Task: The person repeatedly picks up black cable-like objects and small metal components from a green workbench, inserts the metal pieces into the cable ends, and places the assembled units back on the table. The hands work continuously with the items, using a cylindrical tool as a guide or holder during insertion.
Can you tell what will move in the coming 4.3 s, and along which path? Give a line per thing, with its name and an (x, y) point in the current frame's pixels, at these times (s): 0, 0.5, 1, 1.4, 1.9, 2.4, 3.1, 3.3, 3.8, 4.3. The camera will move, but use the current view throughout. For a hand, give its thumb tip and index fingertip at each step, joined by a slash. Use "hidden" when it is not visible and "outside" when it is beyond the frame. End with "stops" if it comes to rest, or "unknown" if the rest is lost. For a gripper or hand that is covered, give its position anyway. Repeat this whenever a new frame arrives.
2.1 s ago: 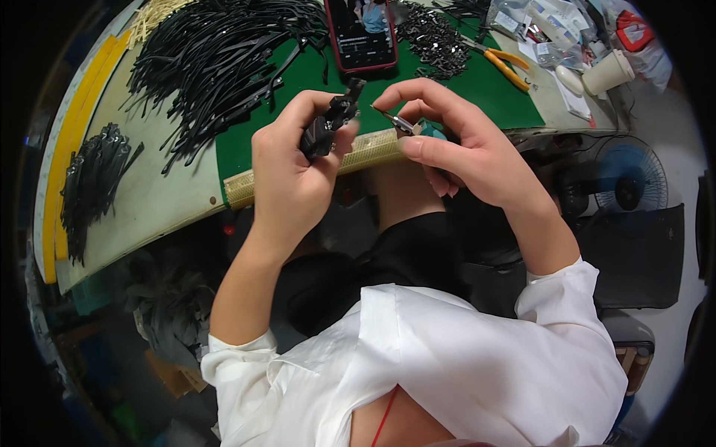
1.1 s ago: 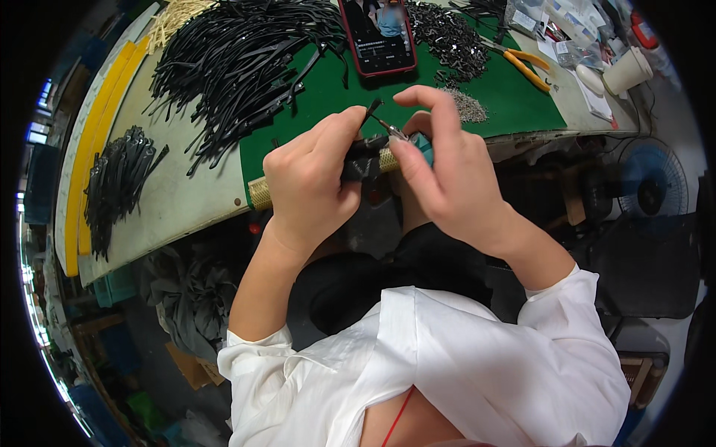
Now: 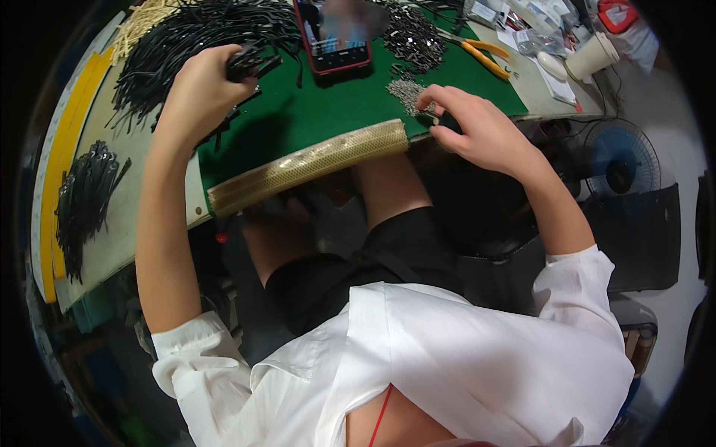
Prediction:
teal-handled small screwdriver: (434, 118) (430, 118) (423, 115) (420, 116) (385, 135) (379, 160) (398, 152) (411, 145) (415, 141) (434, 117)
bundle of black eyeglass temple arms: (248, 63) (266, 142) (267, 146) (275, 133) (322, 151) (332, 161) (165, 141) (185, 141) (231, 97) (239, 149)
left hand: (251, 80)/(249, 65) (293, 151)/(293, 130) (293, 155)/(292, 136) (292, 148)/(300, 116) (302, 143)/(313, 104) (318, 153)/(321, 115) (179, 143)/(166, 125) (181, 148)/(172, 136) (213, 103)/(213, 89) (263, 155)/(267, 129)
right hand: (438, 129)/(428, 107) (432, 129)/(419, 109) (423, 125)/(410, 107) (424, 124)/(411, 106) (372, 148)/(347, 113) (365, 138)/(351, 121) (380, 165)/(379, 119) (394, 159)/(392, 119) (400, 154)/(397, 115) (436, 128)/(426, 108)

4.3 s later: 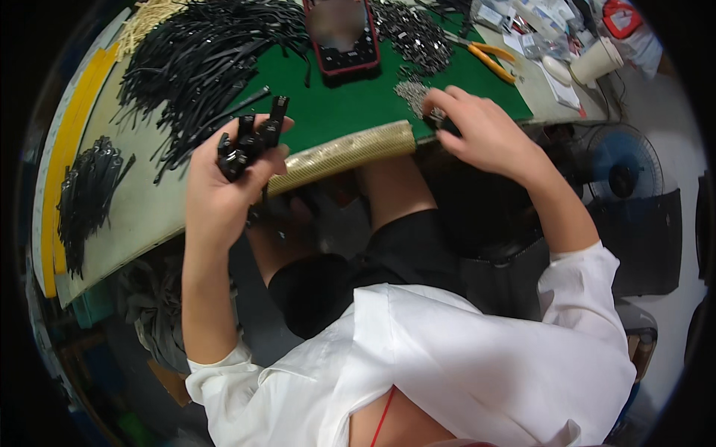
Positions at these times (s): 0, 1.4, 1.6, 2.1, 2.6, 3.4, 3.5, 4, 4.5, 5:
teal-handled small screwdriver: (441, 120) (426, 108) (387, 137) (372, 175) (373, 159) (441, 118) (441, 122) (436, 121) (425, 119) (379, 130)
bundle of black eyeglass temple arms: (248, 145) (284, 137) (302, 156) (324, 177) (246, 100) (204, 27) (220, 51) (254, 133) (254, 128) (299, 148)
left hand: (272, 152)/(277, 127) (307, 133)/(296, 117) (312, 135)/(301, 120) (332, 163)/(312, 123) (247, 115)/(240, 86) (236, 37)/(234, 25) (253, 62)/(249, 47) (281, 141)/(277, 108) (292, 130)/(285, 111) (311, 133)/(304, 107)
right hand: (443, 131)/(433, 110) (420, 121)/(400, 97) (377, 160)/(347, 121) (367, 154)/(349, 133) (355, 174)/(360, 114) (444, 130)/(433, 108) (442, 135)/(431, 113) (439, 131)/(425, 113) (431, 129)/(415, 109) (365, 149)/(338, 108)

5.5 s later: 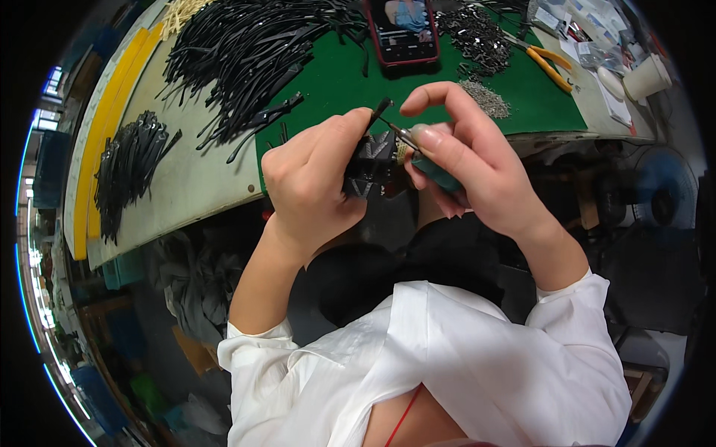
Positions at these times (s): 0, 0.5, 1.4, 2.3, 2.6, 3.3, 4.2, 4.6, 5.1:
teal-handled small screwdriver: (425, 160) (436, 157) (511, 120) (488, 119) (482, 115) (430, 144) (448, 156) (505, 120) (495, 126)
bundle of black eyeglass temple arms: (370, 163) (244, 111) (294, 93) (313, 122) (301, 110) (359, 152) (293, 57) (261, 40) (275, 103)
left hand: (361, 159)/(366, 114) (250, 118)/(238, 92) (313, 114)/(305, 98) (349, 137)/(342, 113) (341, 116)/(335, 89) (375, 137)/(367, 97) (271, 68)/(270, 59) (269, 45)/(261, 30) (308, 120)/(307, 87)
right hand: (421, 136)/(404, 119) (417, 172)/(423, 111) (503, 131)/(498, 101) (488, 126)/(476, 106) (485, 123)/(471, 103) (417, 152)/(390, 116) (428, 169)/(437, 109) (498, 130)/(495, 100) (495, 138)/(484, 116)

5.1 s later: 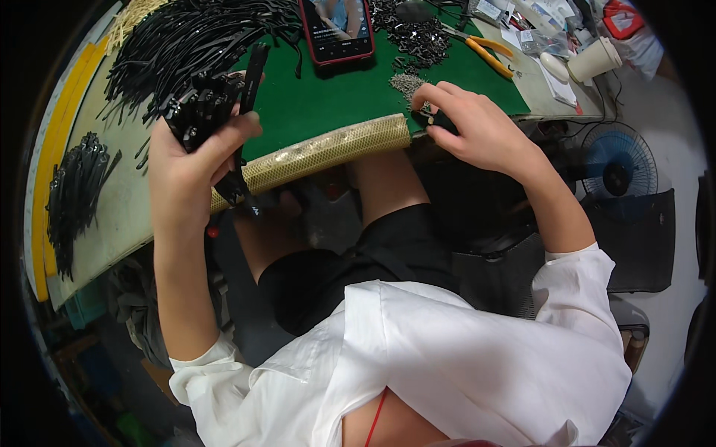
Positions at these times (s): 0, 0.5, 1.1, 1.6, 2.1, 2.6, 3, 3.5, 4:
teal-handled small screwdriver: (434, 115) (424, 111) (374, 128) (369, 154) (341, 140) (410, 138) (421, 133) (452, 112) (427, 107)
bundle of black eyeglass temple arms: (207, 110) (217, 111) (282, 139) (306, 164) (283, 130) (165, 148) (181, 110) (194, 80) (248, 122)
left hand: (240, 124)/(239, 91) (260, 110)/(256, 87) (288, 127)/(292, 86) (307, 146)/(307, 96) (270, 140)/(273, 96) (191, 125)/(179, 128) (182, 120)/(174, 101) (201, 86)/(192, 76) (285, 138)/(275, 113)
right hand: (434, 127)/(421, 107) (428, 121)/(414, 101) (360, 141)/(332, 102) (358, 130)/(333, 111) (325, 163)/(334, 99) (387, 150)/(389, 105) (400, 142)/(398, 104) (449, 125)/(443, 98) (426, 118)/(415, 98)

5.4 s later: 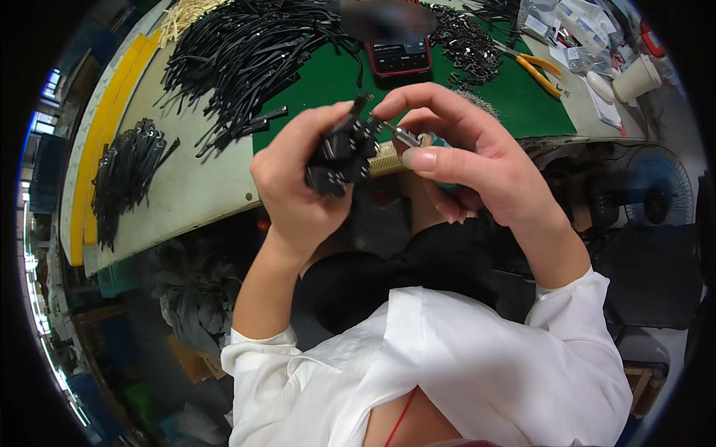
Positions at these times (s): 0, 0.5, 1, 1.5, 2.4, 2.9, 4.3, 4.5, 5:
teal-handled small screwdriver: (425, 142) (411, 170) (416, 160) (478, 149) (490, 144) (497, 138) (490, 131) (488, 130) (473, 124)
bundle of black eyeglass temple arms: (341, 154) (363, 173) (274, 109) (252, 120) (315, 38) (317, 66) (289, 123) (293, 122) (302, 125)
left hand: (351, 138)/(343, 107) (359, 167)/(352, 113) (266, 124)/(264, 88) (240, 132)/(242, 112) (299, 50)/(295, 45) (303, 89)/(299, 67) (324, 127)/(314, 102) (325, 124)/(312, 95) (334, 131)/(323, 107)
right hand: (412, 158)/(383, 119) (407, 143)/(390, 134) (398, 178)/(408, 117) (460, 156)/(465, 112) (471, 151)/(472, 116) (479, 144)/(483, 112) (489, 143)/(478, 122) (490, 144)/(477, 123) (476, 135)/(461, 113)

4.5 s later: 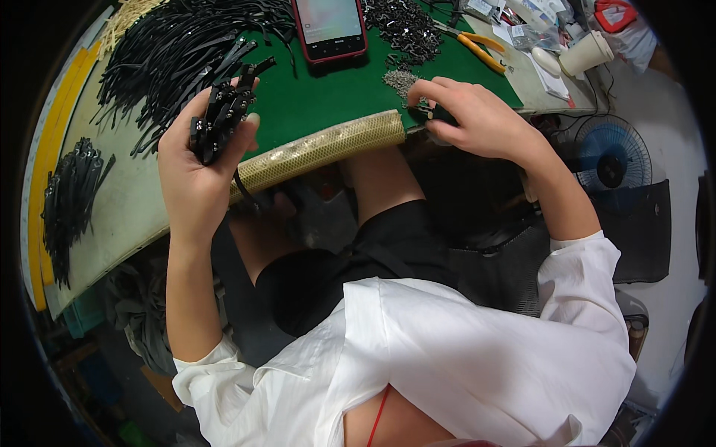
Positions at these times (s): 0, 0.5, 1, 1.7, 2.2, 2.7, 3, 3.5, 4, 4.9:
teal-handled small screwdriver: (431, 110) (415, 104) (407, 99) (359, 129) (335, 142) (397, 147) (417, 128) (433, 115) (422, 110) (356, 139)
bundle of black eyeglass temple arms: (222, 120) (232, 121) (238, 117) (278, 152) (292, 161) (156, 103) (251, 58) (229, 81) (223, 102) (267, 163)
left hand: (255, 117)/(241, 88) (265, 124)/(253, 100) (282, 125)/(275, 100) (288, 139)/(286, 93) (282, 152)/(284, 107) (175, 100)/(160, 93) (243, 71)/(230, 65) (263, 93)/(249, 89) (261, 113)/(257, 90) (291, 137)/(276, 108)
right hand: (434, 123)/(419, 103) (418, 116)/(402, 95) (394, 114)/(370, 86) (343, 136)/(310, 104) (332, 132)/(329, 100) (378, 159)/(377, 113) (400, 136)/(400, 93) (432, 125)/(421, 105) (423, 119)/(410, 100) (341, 156)/(308, 111)

